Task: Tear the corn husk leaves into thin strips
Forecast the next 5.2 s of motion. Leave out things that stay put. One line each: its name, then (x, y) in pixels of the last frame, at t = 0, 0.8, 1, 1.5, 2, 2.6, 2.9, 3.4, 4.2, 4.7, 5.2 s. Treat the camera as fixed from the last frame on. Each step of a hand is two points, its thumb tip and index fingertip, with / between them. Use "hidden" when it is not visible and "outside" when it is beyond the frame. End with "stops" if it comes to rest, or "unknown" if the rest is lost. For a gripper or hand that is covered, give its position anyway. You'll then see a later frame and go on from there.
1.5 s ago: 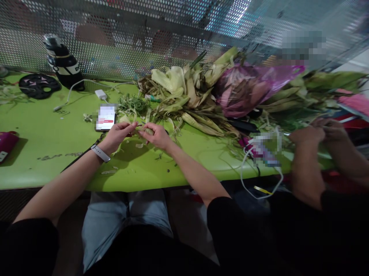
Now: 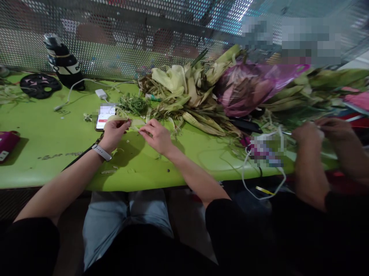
pale green corn husk strip: (134, 123) (141, 127) (140, 126) (141, 124) (133, 131) (131, 132) (137, 125) (137, 129) (141, 126) (139, 127) (136, 126)
left hand: (132, 123)/(131, 124) (140, 135)/(140, 132) (137, 132)/(137, 131) (140, 128)/(136, 131) (135, 124)/(131, 126) (133, 126)/(133, 126) (134, 125)/(136, 123) (136, 129)/(134, 128) (136, 129)/(137, 130) (139, 128)/(134, 129) unknown
right hand: (140, 132)/(140, 133) (141, 124)/(146, 127) (142, 124)/(146, 127) (144, 120)/(145, 124) (141, 127)/(145, 129) (133, 143)/(129, 142) (139, 132)/(137, 129) (138, 130)/(138, 130) (141, 126)/(146, 129) (142, 125)/(144, 132) (139, 134)/(139, 134)

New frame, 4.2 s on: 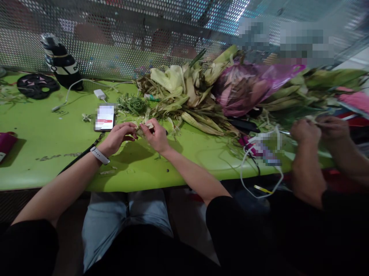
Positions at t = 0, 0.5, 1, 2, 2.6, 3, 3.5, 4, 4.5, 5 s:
right hand: (140, 126)/(145, 130) (141, 125)/(143, 132) (138, 134)/(138, 134) (140, 127)/(144, 132) (142, 124)/(144, 128) (153, 134)/(148, 122) (153, 119)/(157, 119) (142, 127)/(146, 128) (141, 126)/(141, 125) (139, 129)/(139, 128)

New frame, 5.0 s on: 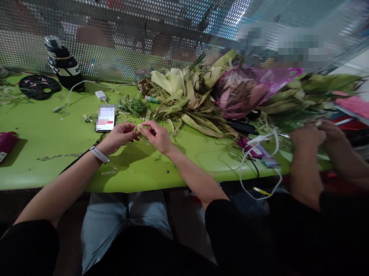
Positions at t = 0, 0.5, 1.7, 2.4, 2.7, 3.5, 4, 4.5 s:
left hand: (141, 134)/(139, 131) (138, 132)/(139, 131) (141, 135)/(141, 128) (140, 134)/(140, 127) (142, 136)/(143, 130) (141, 129)/(139, 131) (135, 123)/(130, 125) (132, 118)/(141, 134)
right hand: (140, 130)/(140, 129) (141, 132)/(139, 126) (145, 130)/(144, 125) (143, 132)/(143, 122) (144, 132)/(141, 125) (142, 129)/(143, 128) stops

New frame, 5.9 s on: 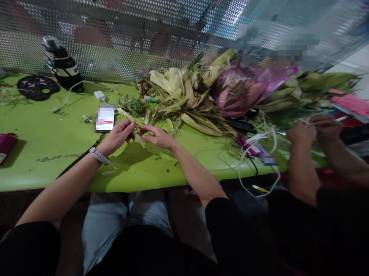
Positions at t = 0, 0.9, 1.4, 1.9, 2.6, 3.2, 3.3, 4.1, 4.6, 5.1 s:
pale green corn husk strip: (136, 130) (140, 128) (139, 126) (138, 127) (139, 127) (146, 141) (146, 141) (141, 130) stops
left hand: (138, 123)/(136, 131) (142, 133)/(139, 134) (140, 130)/(134, 130) (140, 130)/(133, 130) (140, 132)/(138, 134) (151, 145)/(150, 151) (152, 146)/(149, 153) (139, 128)/(135, 132) (137, 127)/(133, 132) (138, 125)/(137, 130)
right hand: (140, 137)/(139, 135) (149, 125)/(146, 125) (143, 131)/(141, 128) (142, 131)/(141, 133) (145, 130)/(146, 130) (136, 128)/(135, 129) (136, 126)/(135, 129) (145, 130)/(145, 133) (148, 126)/(147, 130) (144, 132)/(142, 130)

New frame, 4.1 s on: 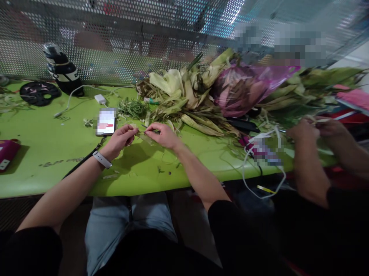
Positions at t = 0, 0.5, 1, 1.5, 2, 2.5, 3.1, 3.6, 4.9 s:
pale green corn husk strip: (141, 133) (142, 131) (141, 131) (140, 130) (137, 127) (133, 127) (138, 130) (139, 130) (144, 142)
left hand: (139, 131)/(135, 135) (138, 130)/(134, 136) (138, 129)/(138, 133) (138, 128)/(136, 132) (140, 129)/(138, 127) (136, 127)/(135, 126) (140, 132)/(137, 132) (139, 132)/(136, 135) (148, 149)/(139, 154)
right hand: (145, 133)/(146, 136) (148, 129)/(148, 133) (145, 135)/(142, 133) (147, 131)/(143, 129) (134, 142)/(135, 144) (137, 145)/(138, 146) (140, 133)/(141, 136) (140, 134)/(142, 136) (136, 130)/(134, 135)

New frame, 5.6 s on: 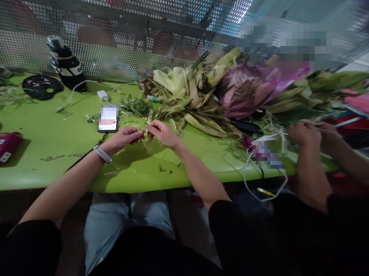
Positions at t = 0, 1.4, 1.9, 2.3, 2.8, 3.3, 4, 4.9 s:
pale green corn husk strip: (145, 132) (144, 128) (140, 123) (140, 125) (141, 126) (139, 127) (140, 126) (142, 131)
left hand: (146, 132)/(142, 140) (143, 129)/(140, 134) (139, 124)/(142, 122) (138, 125)/(142, 125) (144, 133)/(145, 134) (143, 128)/(143, 133) (140, 128)/(142, 128) (142, 128)/(140, 137)
right hand: (145, 127)/(149, 132) (147, 127)/(150, 131) (136, 135)/(138, 135) (139, 134)/(140, 136) (144, 129)/(143, 128) (142, 133)/(142, 133) (143, 130)/(144, 131) (145, 125)/(146, 126)

